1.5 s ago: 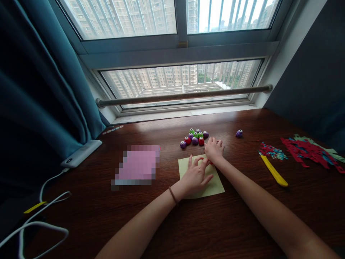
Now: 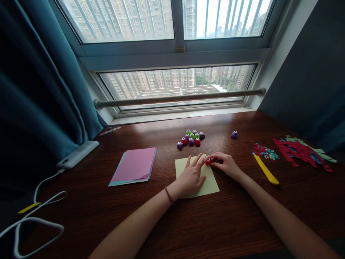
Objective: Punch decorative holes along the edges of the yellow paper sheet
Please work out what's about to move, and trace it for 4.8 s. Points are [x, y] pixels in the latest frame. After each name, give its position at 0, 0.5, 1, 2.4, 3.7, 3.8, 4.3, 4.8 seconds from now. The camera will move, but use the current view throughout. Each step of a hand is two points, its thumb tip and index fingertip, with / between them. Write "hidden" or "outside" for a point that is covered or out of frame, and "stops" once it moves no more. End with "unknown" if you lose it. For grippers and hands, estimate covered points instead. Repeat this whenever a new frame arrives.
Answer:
red craft punch: [209, 161] [208, 161] hidden [213, 157] [228, 137] stops
left hand: [205, 177]/[209, 158] [205, 176]/[209, 159] [206, 177]/[207, 160] [207, 180]/[207, 156] [209, 180]/[208, 159] [209, 180]/[208, 159] [206, 177]/[208, 169] [205, 177]/[208, 170]
right hand: [211, 163]/[208, 159] [206, 141]/[206, 142] [203, 146]/[206, 143] [214, 160]/[212, 157] [210, 162]/[210, 164] [211, 159]/[212, 161] [250, 142]/[250, 143] [234, 146]/[230, 143]

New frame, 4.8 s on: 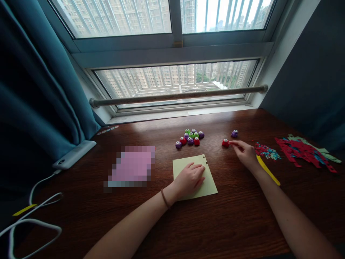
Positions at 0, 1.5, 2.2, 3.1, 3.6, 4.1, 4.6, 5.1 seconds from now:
red craft punch: [197, 142] [208, 151] [212, 161] [209, 162] [209, 164] [207, 166] stops
left hand: [204, 178]/[207, 171] [203, 179]/[197, 157] stops
right hand: [235, 146]/[230, 143] [208, 153]/[207, 148] [213, 163]/[211, 158] [211, 166]/[210, 160] [211, 169]/[208, 163] [210, 169]/[208, 165] [215, 158]/[213, 155] [203, 147]/[203, 143]

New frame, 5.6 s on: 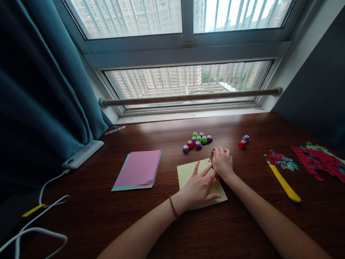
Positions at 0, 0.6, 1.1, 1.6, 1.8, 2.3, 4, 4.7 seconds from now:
red craft punch: [218, 176] [218, 175] [219, 176] [234, 158] [236, 157] stops
left hand: [223, 198]/[221, 170] [224, 198]/[221, 169] [221, 198]/[220, 168] [218, 196]/[218, 166] [218, 196]/[217, 165] [217, 193]/[215, 163] stops
right hand: [216, 153]/[213, 150] [216, 153]/[213, 152] [218, 179]/[216, 170] [231, 160]/[231, 155] [232, 158]/[234, 153] [226, 167]/[226, 166] [270, 148]/[267, 147] [243, 192]/[228, 179]

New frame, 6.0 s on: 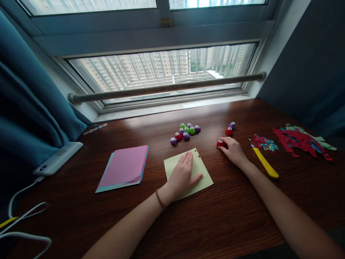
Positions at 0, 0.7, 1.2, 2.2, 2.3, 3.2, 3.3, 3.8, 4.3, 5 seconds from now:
red craft punch: [220, 144] [211, 153] [205, 157] [205, 157] [205, 156] [201, 161] [201, 161] [201, 160] hidden hidden
left hand: [202, 175]/[193, 155] [200, 173]/[194, 156] [200, 173]/[194, 155] [201, 173]/[194, 155] [201, 173]/[194, 155] [201, 174]/[193, 155] [201, 174]/[193, 155] [203, 176]/[203, 156] [203, 174]/[201, 160] [203, 173]/[202, 161]
right hand: [219, 146]/[218, 139] [211, 158]/[208, 149] [206, 162]/[205, 156] [205, 160]/[206, 155] [205, 161]/[206, 156] [204, 163]/[199, 158] [204, 163]/[199, 158] [204, 164]/[201, 151] [191, 143]/[196, 134] [190, 144]/[195, 139]

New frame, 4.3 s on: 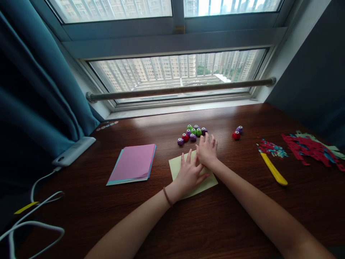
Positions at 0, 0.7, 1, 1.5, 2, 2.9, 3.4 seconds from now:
red craft punch: hidden hidden hidden hidden [211, 156] [231, 138] [231, 138]
left hand: [209, 175]/[208, 161] [208, 174]/[208, 162] [208, 173]/[207, 163] [208, 175]/[208, 161] [208, 176]/[202, 154] stops
right hand: [197, 144]/[202, 136] [196, 145]/[202, 141] [196, 145]/[202, 141] [196, 144]/[199, 140] [213, 157]/[211, 153] [213, 156]/[214, 156] [248, 137]/[250, 137]

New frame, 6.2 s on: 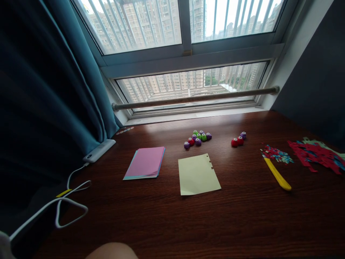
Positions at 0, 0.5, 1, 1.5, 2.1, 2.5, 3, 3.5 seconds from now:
yellow paper sheet: [198, 174] [198, 174] [198, 174] [209, 193] [213, 198] [213, 200] [215, 203] [212, 208]
yellow craft knife: [277, 174] [277, 174] [277, 174] [272, 168] [222, 162] [212, 169] [211, 172] [223, 152]

